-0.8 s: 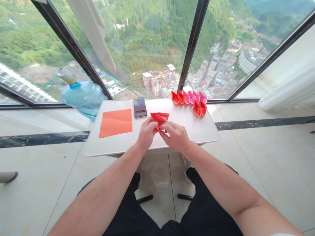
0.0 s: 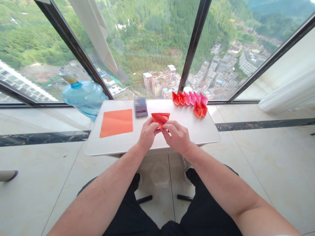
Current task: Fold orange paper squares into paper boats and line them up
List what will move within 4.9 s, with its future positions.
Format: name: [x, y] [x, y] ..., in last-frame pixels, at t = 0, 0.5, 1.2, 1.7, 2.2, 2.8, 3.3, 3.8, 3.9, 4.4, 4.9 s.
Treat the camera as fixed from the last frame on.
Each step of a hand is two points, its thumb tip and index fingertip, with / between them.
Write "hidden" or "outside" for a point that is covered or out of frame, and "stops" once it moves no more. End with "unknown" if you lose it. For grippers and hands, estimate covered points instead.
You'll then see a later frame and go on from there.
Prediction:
folded orange paper boat: [161, 119] [162, 117] [160, 120] [162, 121] [162, 122] [163, 124] [163, 125] [158, 124] [157, 124] [164, 122] [164, 124]
left hand: [160, 125]/[162, 121] [165, 121]/[165, 117] [166, 125]/[156, 113] [166, 125]/[164, 124] [166, 124]/[165, 123] [167, 126]/[165, 127] [164, 123]/[162, 125] [156, 120]/[154, 121] [155, 120]/[153, 120] [164, 125]/[163, 119] [166, 128]/[166, 119]
right hand: [165, 129]/[163, 129] [169, 121]/[167, 119] [168, 122]/[167, 123] [167, 124]/[165, 124] [166, 125]/[165, 126] [168, 126]/[167, 130] [167, 126]/[166, 127] [169, 122]/[170, 117] [168, 123]/[170, 119] [165, 125]/[166, 120] [166, 126]/[163, 119]

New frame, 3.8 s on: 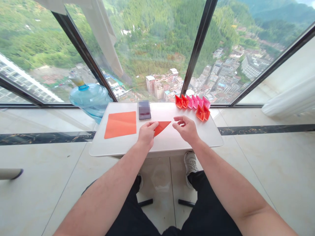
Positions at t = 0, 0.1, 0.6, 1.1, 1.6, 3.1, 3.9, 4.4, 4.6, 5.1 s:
folded orange paper boat: [161, 127] [160, 126] [168, 125] [168, 126] [168, 126] [168, 124] [169, 126] stops
left hand: [160, 123]/[158, 124] [159, 123]/[156, 122] [167, 127]/[167, 122] [169, 131]/[169, 122] [169, 131]/[170, 121] [170, 124]/[169, 116] [171, 125]/[167, 116] [172, 123]/[169, 121] stops
right hand: [173, 125]/[174, 120] [171, 126]/[173, 122] [168, 128]/[170, 123] [169, 129]/[167, 122] [171, 129]/[168, 122] [175, 123]/[169, 121] [170, 123]/[170, 119] [169, 124]/[170, 123] stops

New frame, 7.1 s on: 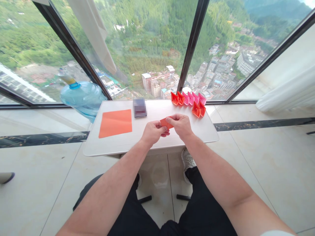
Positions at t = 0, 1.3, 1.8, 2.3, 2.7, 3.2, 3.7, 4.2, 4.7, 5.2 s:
left hand: [171, 127]/[168, 127] [167, 124]/[166, 124] [164, 118]/[162, 119] [166, 120]/[162, 118] [166, 120]/[162, 119] [165, 122]/[162, 119] [163, 120]/[159, 117] [165, 122]/[160, 115] [164, 120]/[160, 117] [166, 124]/[164, 118]
right hand: [167, 118]/[167, 120] [166, 120]/[167, 122] [167, 116]/[166, 121] [162, 122]/[163, 118] [163, 122]/[165, 120] [162, 123]/[165, 121] [162, 121]/[165, 121] [164, 121]/[166, 121] [165, 118]/[167, 119] [168, 120]/[169, 120]

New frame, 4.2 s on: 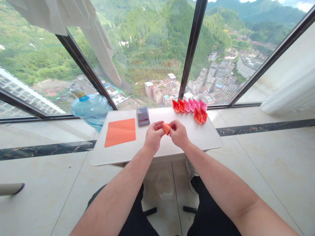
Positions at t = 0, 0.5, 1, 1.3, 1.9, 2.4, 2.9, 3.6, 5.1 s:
folded orange paper boat: [166, 128] [167, 125] [167, 127] [165, 128] [167, 131] [163, 126] [165, 129] [160, 126] [164, 125]
left hand: [168, 130]/[163, 123] [167, 127]/[163, 125] [169, 132]/[167, 125] [166, 133]/[166, 127] [166, 134]/[169, 129] [166, 129]/[165, 123] [166, 126]/[166, 123] [153, 120]/[153, 121] [151, 123]/[151, 123]
right hand: [167, 128]/[169, 128] [167, 126]/[170, 126] [171, 127]/[172, 127] [169, 128]/[171, 128] [168, 128]/[170, 128] [167, 128]/[166, 127] [168, 126]/[168, 128] [169, 125]/[169, 126] [175, 122]/[177, 122]

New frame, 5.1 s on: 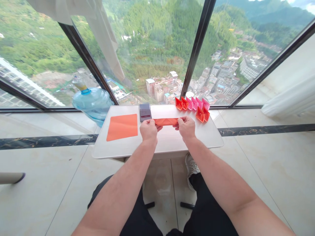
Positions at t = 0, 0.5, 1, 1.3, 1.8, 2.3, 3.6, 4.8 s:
left hand: [154, 119]/[154, 120] [165, 123]/[163, 121] [168, 132]/[166, 122] [169, 131]/[167, 128] [169, 129]/[167, 129] [172, 131]/[171, 132] [172, 132]/[171, 133] [174, 128]/[173, 132]
right hand: [178, 119]/[179, 120] [178, 121]/[179, 122] [176, 121]/[177, 123] [176, 119]/[177, 120] [173, 120]/[174, 121] [170, 127]/[172, 129] stops

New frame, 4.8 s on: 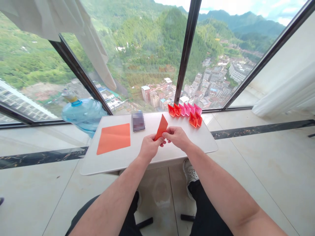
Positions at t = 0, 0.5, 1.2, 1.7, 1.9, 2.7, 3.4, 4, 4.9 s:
folded orange paper boat: [162, 128] [166, 129] [169, 133] [162, 136] [162, 136] [161, 135] [156, 131] [188, 120] [187, 120]
left hand: [166, 136]/[165, 140] [167, 140]/[167, 143] [169, 141]/[171, 145] [165, 134]/[161, 129] [165, 135]/[161, 130] [162, 136]/[160, 131] [155, 130]/[153, 129] [165, 132]/[161, 130] [165, 133]/[161, 131]
right hand: [163, 134]/[166, 137] [167, 130]/[170, 135] [172, 129]/[174, 132] [165, 134]/[167, 127] [165, 136]/[167, 133] [166, 136]/[165, 138] [166, 140]/[164, 141] [189, 127]/[189, 131] [187, 127]/[188, 129]

